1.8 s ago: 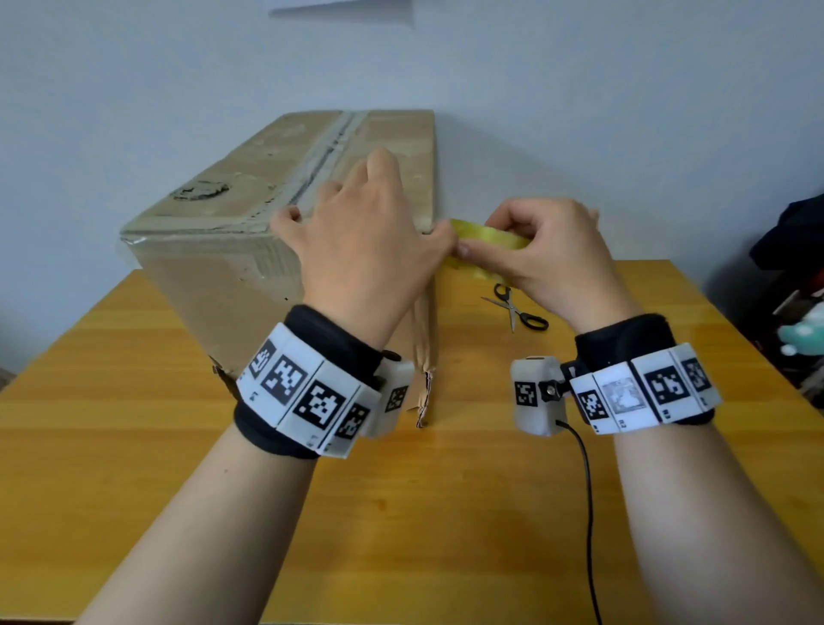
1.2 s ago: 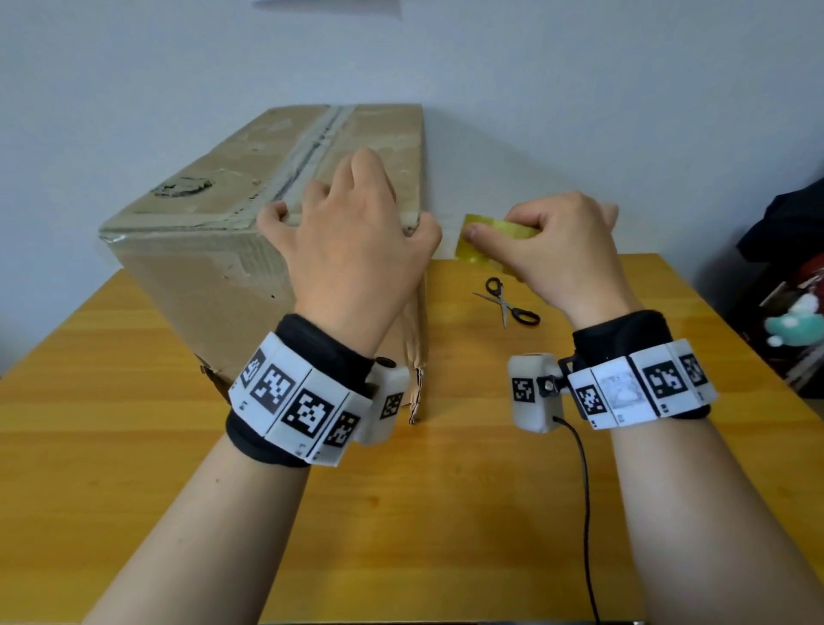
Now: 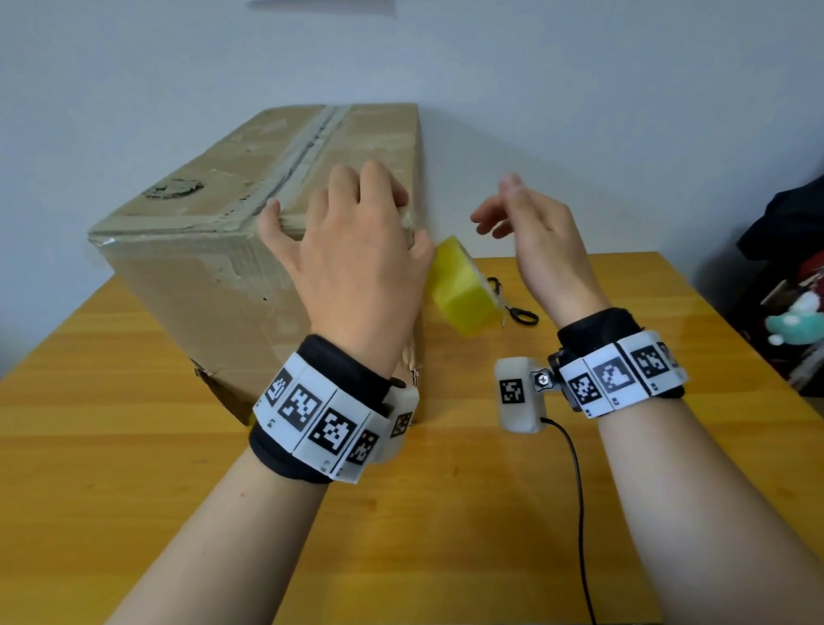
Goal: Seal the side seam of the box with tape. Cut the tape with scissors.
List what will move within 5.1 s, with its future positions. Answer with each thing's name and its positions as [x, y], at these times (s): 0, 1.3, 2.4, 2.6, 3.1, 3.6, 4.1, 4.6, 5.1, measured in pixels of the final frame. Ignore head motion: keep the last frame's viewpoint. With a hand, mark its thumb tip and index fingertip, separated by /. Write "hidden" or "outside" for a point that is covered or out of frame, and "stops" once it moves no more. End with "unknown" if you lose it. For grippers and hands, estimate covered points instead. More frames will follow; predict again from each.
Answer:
brown cardboard box: [255, 242] [249, 253] [261, 262] stops
yellowish roll of packing tape: [463, 286] [463, 286] [430, 306] [431, 292] [432, 266] [429, 279] [439, 278] [437, 276] [442, 283]
black-handled scissors: [510, 308] [497, 324] [524, 219] [510, 231] [503, 237] [500, 247] [519, 239] [500, 246] [477, 232]
left hand: [410, 228]/[394, 205] [410, 225]/[395, 203] [400, 296]/[402, 342] [422, 314]/[418, 348] [468, 315]/[441, 314] [454, 317]/[445, 326] [438, 305]/[452, 304] [438, 275]/[465, 290] [445, 284]/[460, 298]
right hand: [514, 175]/[481, 225] [503, 350]/[507, 345] [475, 210]/[464, 250] [457, 230]/[448, 269] [451, 237]/[454, 284] [451, 248]/[447, 285] [464, 237]/[464, 275] [455, 244]/[449, 281] [459, 229]/[454, 282]

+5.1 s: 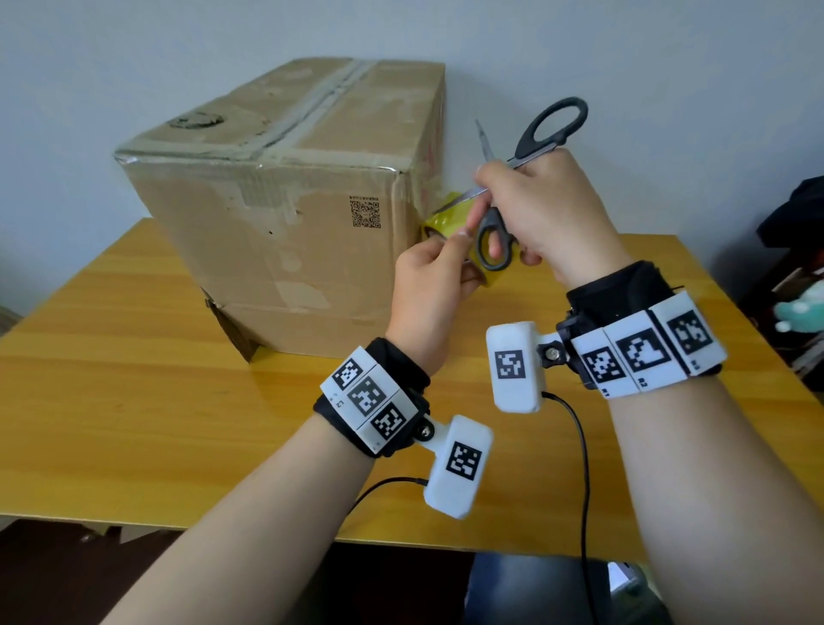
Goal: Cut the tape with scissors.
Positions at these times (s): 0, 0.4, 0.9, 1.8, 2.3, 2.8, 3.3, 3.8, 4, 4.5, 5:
yellowish roll of packing tape: [461, 232] [466, 236] [460, 239] [466, 241] [469, 247] [471, 249] [467, 256] [493, 265] [491, 260] [500, 274] [487, 283]
black-handled scissors: [502, 171] [499, 183] [482, 204] [490, 206] [484, 202] [508, 185] [540, 179] [543, 243] [551, 261] [547, 290] [556, 293]
left hand: [464, 233]/[477, 247] [460, 229]/[481, 249] [463, 231]/[473, 266] [459, 236]/[478, 252] [462, 232]/[478, 260] [458, 248]/[470, 259] [464, 252]/[467, 275] [502, 269]/[484, 286] [501, 274]/[490, 278] [494, 279]/[512, 277] [546, 211]/[580, 182]
right hand: [483, 175]/[474, 225] [481, 189]/[502, 227] [453, 211]/[476, 235] [464, 199]/[471, 223] [462, 202]/[470, 224] [487, 182]/[484, 204] [518, 176]/[509, 192] [520, 242]/[515, 248] [535, 267]/[530, 271] [534, 290]/[546, 286] [546, 224]/[527, 216]

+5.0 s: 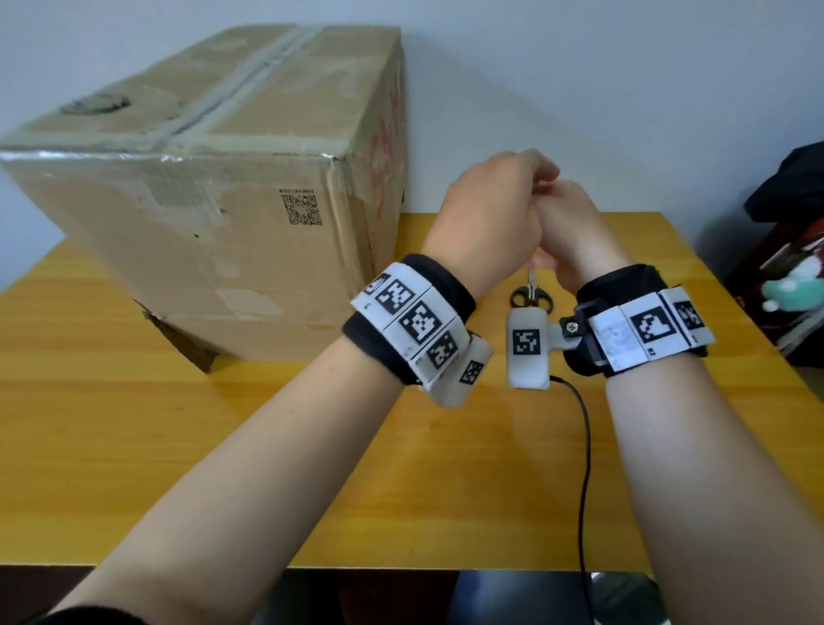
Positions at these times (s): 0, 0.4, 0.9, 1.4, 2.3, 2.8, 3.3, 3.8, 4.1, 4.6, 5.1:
brown cardboard box: [219, 191] [219, 191] [187, 194] [176, 181] [177, 181] [208, 189] [230, 200] [178, 200] [173, 199] [186, 197] [205, 186]
yellowish roll of packing tape: [457, 271] [440, 278] stops
left hand: [516, 198]/[554, 163] [449, 145]/[521, 115] [321, 111]/[354, 113] [361, 98]/[336, 126] [330, 97]/[313, 139] [244, 109]/[278, 120] [93, 115]/[20, 104] [222, 128]/[239, 126] [201, 166]/[218, 121] outside/[21, 117] [207, 168]/[153, 110]
right hand: [518, 211]/[495, 203] [456, 187]/[428, 190] [381, 159]/[374, 177] [369, 162]/[370, 179] [376, 104]/[370, 144] [268, 113]/[250, 90] [282, 121]/[253, 111] [287, 99]/[251, 100] [272, 91]/[234, 117] [178, 91]/[166, 116] [335, 47]/[326, 77]

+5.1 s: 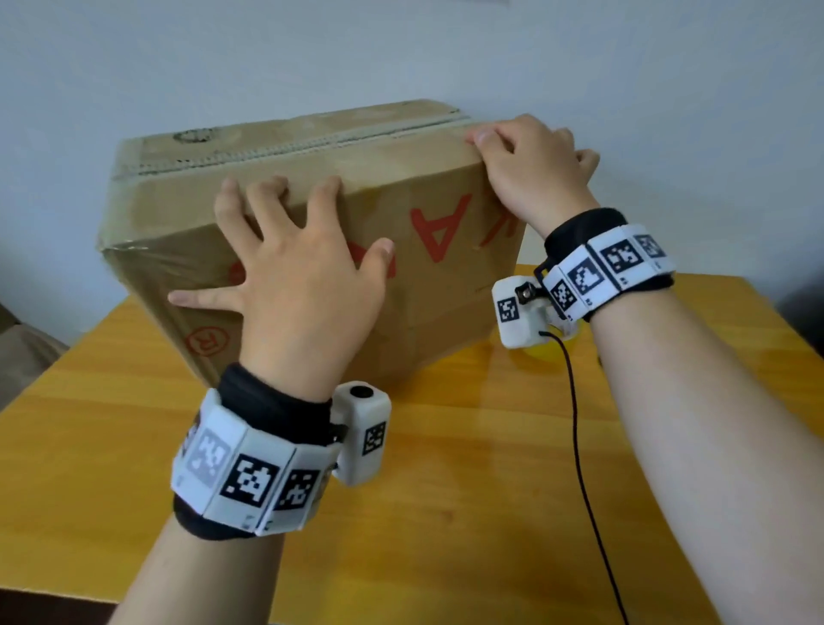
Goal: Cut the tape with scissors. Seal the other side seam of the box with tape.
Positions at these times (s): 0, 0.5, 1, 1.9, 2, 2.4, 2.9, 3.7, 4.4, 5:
brown cardboard box: [335, 238] [280, 249] [275, 246] [331, 256] [376, 263] [439, 274] [423, 271] [427, 257] [432, 262] [432, 262]
yellowish roll of packing tape: [530, 345] [530, 345] [530, 345] [530, 345] [530, 345] [530, 345] [530, 345] [566, 326] [600, 91] [492, 84]
left hand: [387, 237]/[342, 181] [497, 239]/[446, 189] [480, 222]/[432, 204] [474, 249]/[430, 232] [468, 258]/[439, 237] [348, 233]/[378, 202] [299, 186]/[328, 161] [624, 214]/[557, 202] [519, 109]/[500, 103] [458, 72]/[482, 106]
right hand: [490, 128]/[466, 149] [464, 154]/[456, 189] [453, 143]/[460, 122] [482, 154]/[514, 133] [504, 164]/[534, 144] [550, 193]/[580, 193] [498, 218]/[545, 209] [547, 351]/[545, 368] [605, 99]/[618, 76] [468, 90]/[490, 103]

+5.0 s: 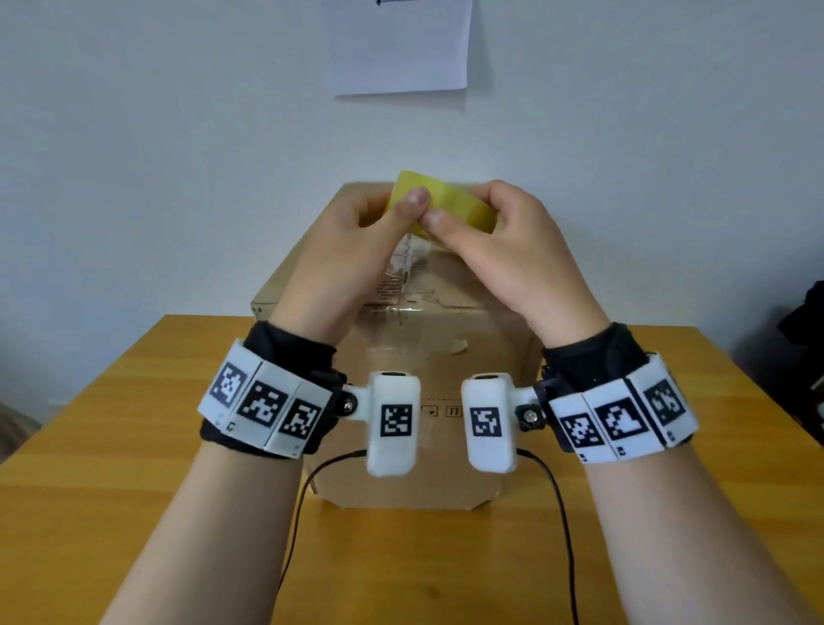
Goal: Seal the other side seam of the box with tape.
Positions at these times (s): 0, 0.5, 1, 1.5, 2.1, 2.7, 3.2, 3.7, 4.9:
yellowish roll of packing tape: [440, 206] [447, 203] [449, 208] [450, 213] [438, 222] [427, 239] stops
left hand: [415, 190]/[437, 213] [413, 194]/[397, 190] [427, 187]/[426, 201] [430, 203]/[433, 203] [443, 213]/[368, 169] [459, 252]/[387, 167] [464, 254]/[397, 173] [464, 258]/[400, 177] [464, 256]/[402, 180]
right hand: [424, 204]/[445, 208] [441, 195]/[467, 185] [448, 199]/[460, 163] [436, 216]/[482, 166] [433, 250]/[489, 163] [455, 216]/[481, 179] [460, 216]/[494, 184] [460, 217]/[484, 201] [463, 209]/[490, 200]

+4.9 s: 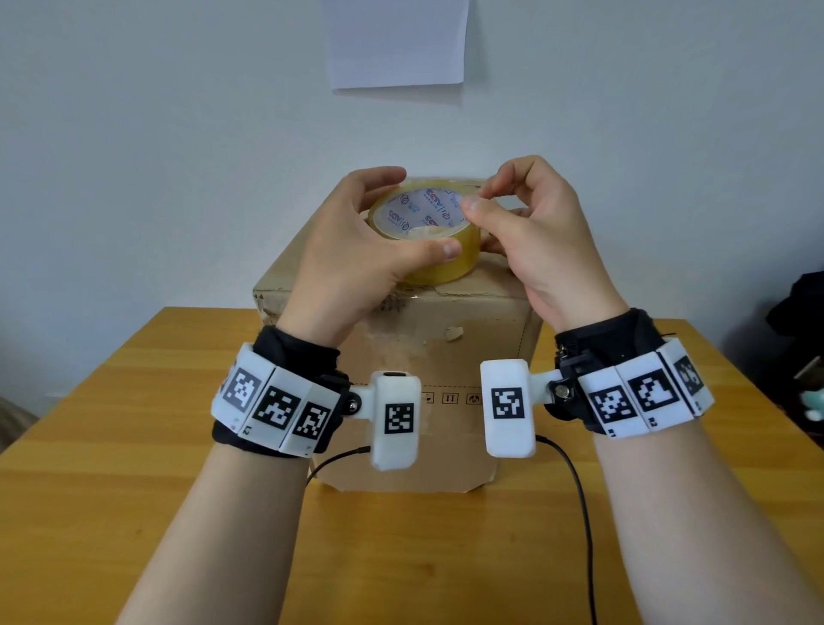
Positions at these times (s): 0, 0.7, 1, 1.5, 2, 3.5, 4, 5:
yellowish roll of packing tape: [425, 228] [454, 180] [463, 179] [475, 183] [474, 194] [481, 185] [476, 200] [476, 216]
left hand: [460, 242]/[401, 170] [438, 200]/[399, 150] [407, 174]/[407, 141] [434, 177]/[435, 173] [429, 181]/[431, 175] [408, 158]/[434, 178] [422, 169]/[427, 178] [437, 187]/[439, 188]
right hand: [459, 198]/[485, 189] [446, 168]/[431, 170] [435, 190]/[439, 189] [440, 198]/[445, 205] [441, 207]/[451, 217] [455, 202]/[470, 223] [446, 204]/[494, 242] [457, 219]/[479, 255]

